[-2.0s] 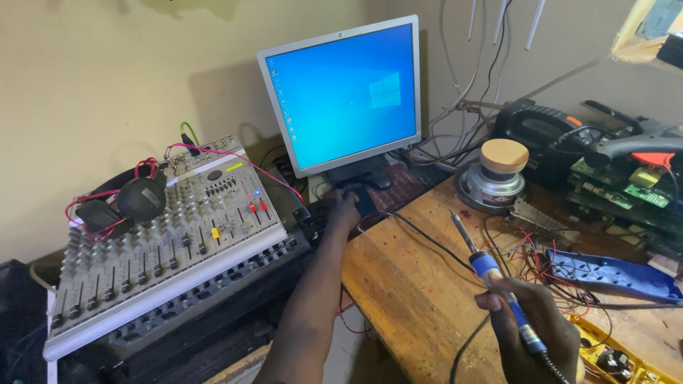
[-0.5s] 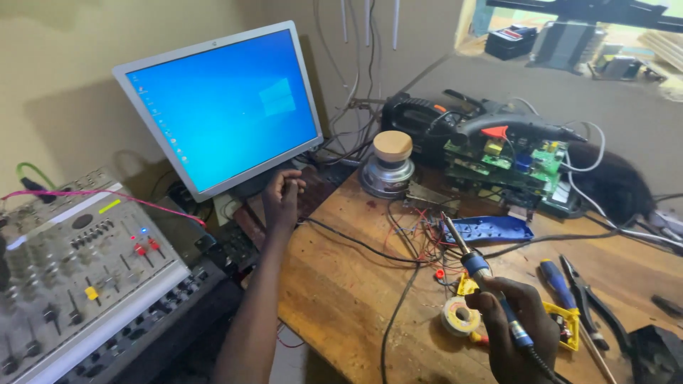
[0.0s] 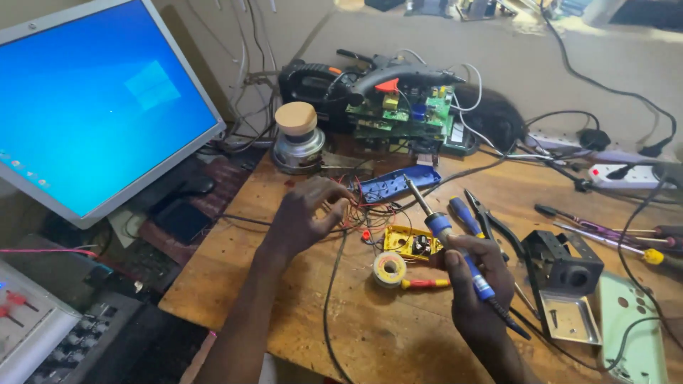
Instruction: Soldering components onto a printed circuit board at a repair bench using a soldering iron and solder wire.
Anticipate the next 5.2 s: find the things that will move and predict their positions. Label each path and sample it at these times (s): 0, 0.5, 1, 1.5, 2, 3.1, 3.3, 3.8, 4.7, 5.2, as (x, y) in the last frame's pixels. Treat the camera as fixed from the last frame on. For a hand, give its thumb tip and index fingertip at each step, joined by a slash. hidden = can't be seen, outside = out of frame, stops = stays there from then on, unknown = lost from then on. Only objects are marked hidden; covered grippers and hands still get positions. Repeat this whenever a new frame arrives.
blue-handled soldering iron: (446, 236) (536, 259) (497, 288) (495, 297) (495, 236) (496, 260) (478, 289) (477, 308) (482, 308) (488, 305)
yellow plastic casing with components: (418, 244) (418, 244) (418, 244) (418, 244) (471, 251) (450, 251) stops
left hand: (346, 201)/(346, 201) (416, 290)/(417, 258) (423, 270)/(424, 252) (431, 247)/(428, 249) (440, 250)/(436, 244) (432, 245)/(436, 245) (432, 245)/(436, 246) (431, 247)/(434, 248) (425, 252)/(433, 249) (425, 252)/(431, 250)
right hand: (451, 253)/(452, 242) (541, 277)/(543, 265) (504, 301)/(503, 295) (504, 311)/(501, 305) (474, 261)/(496, 232) (488, 278)/(494, 268) (487, 303)/(481, 298) (490, 326)/(481, 322) (497, 325)/(486, 322) (508, 322)/(498, 319)

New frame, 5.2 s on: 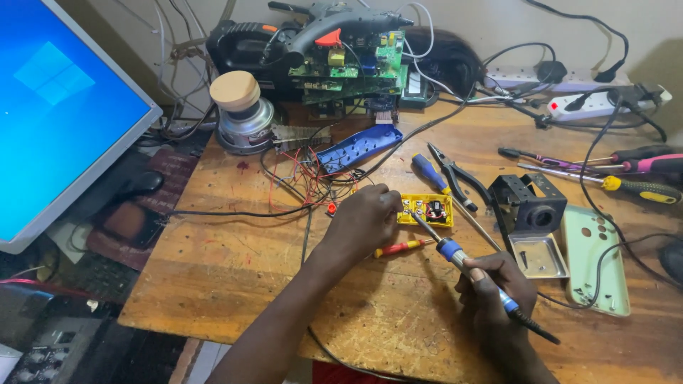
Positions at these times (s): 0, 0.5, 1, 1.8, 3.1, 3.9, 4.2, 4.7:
blue-handled soldering iron: (457, 257) (454, 260) (455, 259) (456, 261) (473, 251) stops
left hand: (391, 214)/(397, 211) (388, 214)/(399, 204) (383, 218)/(401, 209) (384, 219)/(399, 203) (387, 220)/(401, 203) (388, 218)/(401, 206) (388, 216)/(402, 205) (407, 209)/(409, 203)
right hand: (477, 270)/(468, 269) (471, 272)/(460, 273) (473, 269)/(461, 273) (475, 271)/(464, 272) (493, 269)/(484, 265) stops

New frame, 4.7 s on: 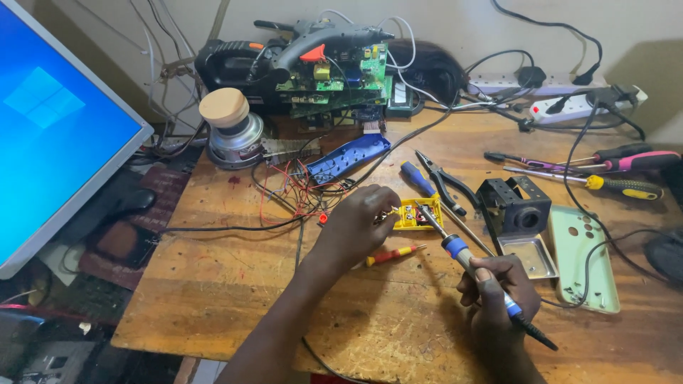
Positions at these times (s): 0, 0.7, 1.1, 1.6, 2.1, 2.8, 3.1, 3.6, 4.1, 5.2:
blue-handled soldering iron: (463, 256) (513, 257) (519, 222) (417, 183) (427, 178) (431, 175) (431, 175) (430, 178) stops
yellow plastic casing with components: (404, 214) (404, 214) (395, 219) (391, 219) (393, 217) stops
left hand: (394, 217)/(395, 211) (355, 177)/(359, 188) (369, 217)/(371, 205) (350, 229)/(352, 221) (324, 208)/(326, 200) (365, 226)/(360, 223) (364, 230)/(366, 221) (363, 218)/(373, 210) (385, 227)/(381, 212) (376, 216)/(375, 212)
right hand: (482, 271)/(473, 270) (544, 271)/(527, 270) (511, 247)/(520, 236) (415, 234)/(415, 187) (422, 231)/(421, 184) (424, 224)/(431, 183) (422, 222)/(429, 181) (416, 228)/(425, 184) (416, 227)/(424, 183) (423, 230)/(424, 180)

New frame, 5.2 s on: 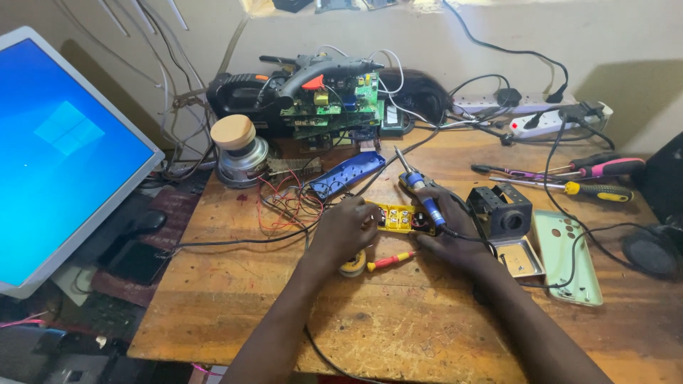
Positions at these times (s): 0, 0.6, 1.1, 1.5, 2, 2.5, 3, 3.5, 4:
blue-handled soldering iron: (419, 189) (419, 190) (416, 188) (406, 196) (398, 211) (399, 213) (405, 210) (431, 216) (435, 236)
solder wire spool: (353, 263) (353, 263) (353, 263) (350, 260) (368, 242) (368, 235) (368, 233) (355, 223) (363, 223)
yellow plastic casing with components: (392, 218) (391, 218) (384, 214) stops
left hand: (376, 225)/(374, 222) (372, 219)/(375, 221) (373, 229)/(372, 214) (365, 280)/(361, 245) (386, 264)/(379, 231) (384, 255)/(364, 221) (378, 250)/(361, 219) (365, 238)/(339, 213) (374, 239)/(354, 212)
right hand: (419, 236)/(418, 190) (419, 235)/(418, 191) (413, 235)/(417, 195) (399, 231)/(404, 198) (387, 236)/(403, 210) (392, 235)/(405, 210) (400, 225)/(409, 209) (433, 218)/(436, 217) (441, 242)/(438, 237)

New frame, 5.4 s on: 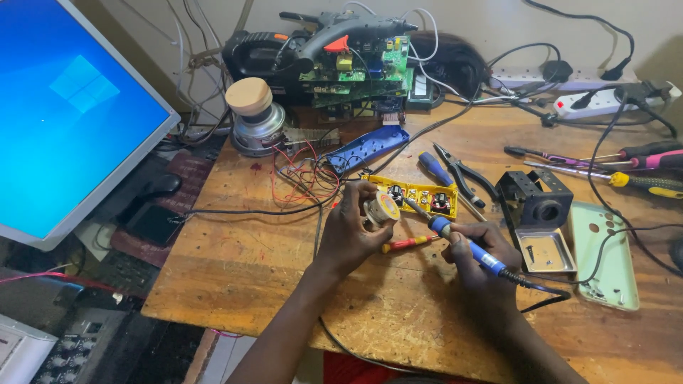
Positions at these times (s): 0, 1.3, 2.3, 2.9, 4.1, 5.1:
solder wire spool: (383, 209) (384, 209) (384, 209) (385, 210) (378, 232) (378, 232)
left hand: (393, 227)/(373, 193) (395, 226)/(375, 193) (394, 227)/(376, 191) (396, 228)/(377, 190) (369, 205)/(380, 198) (382, 199)/(385, 197)

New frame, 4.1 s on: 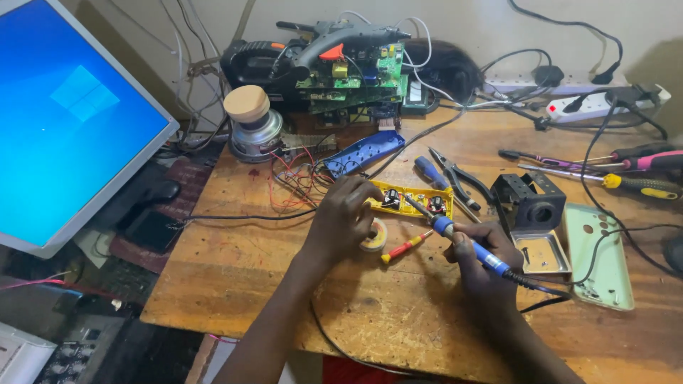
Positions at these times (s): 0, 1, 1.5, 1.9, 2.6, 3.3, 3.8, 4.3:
blue-handled soldering iron: (450, 231) (443, 234) (435, 238) (437, 240) (429, 246) (439, 239) (442, 240) (436, 243)
left hand: (367, 208)/(377, 202) (379, 202)/(383, 200) (384, 201)/(381, 198) (385, 201)/(380, 202) (384, 202)/(381, 199) (364, 202)/(371, 192) (363, 200)/(372, 191) (376, 186)/(381, 180)
right hand: (459, 235)/(457, 232) (447, 239)/(447, 237) (442, 245)/(442, 244) (444, 245)/(443, 244) (431, 255)/(433, 255) (445, 243)/(443, 243) (451, 245)/(447, 246) (442, 249)/(441, 247)

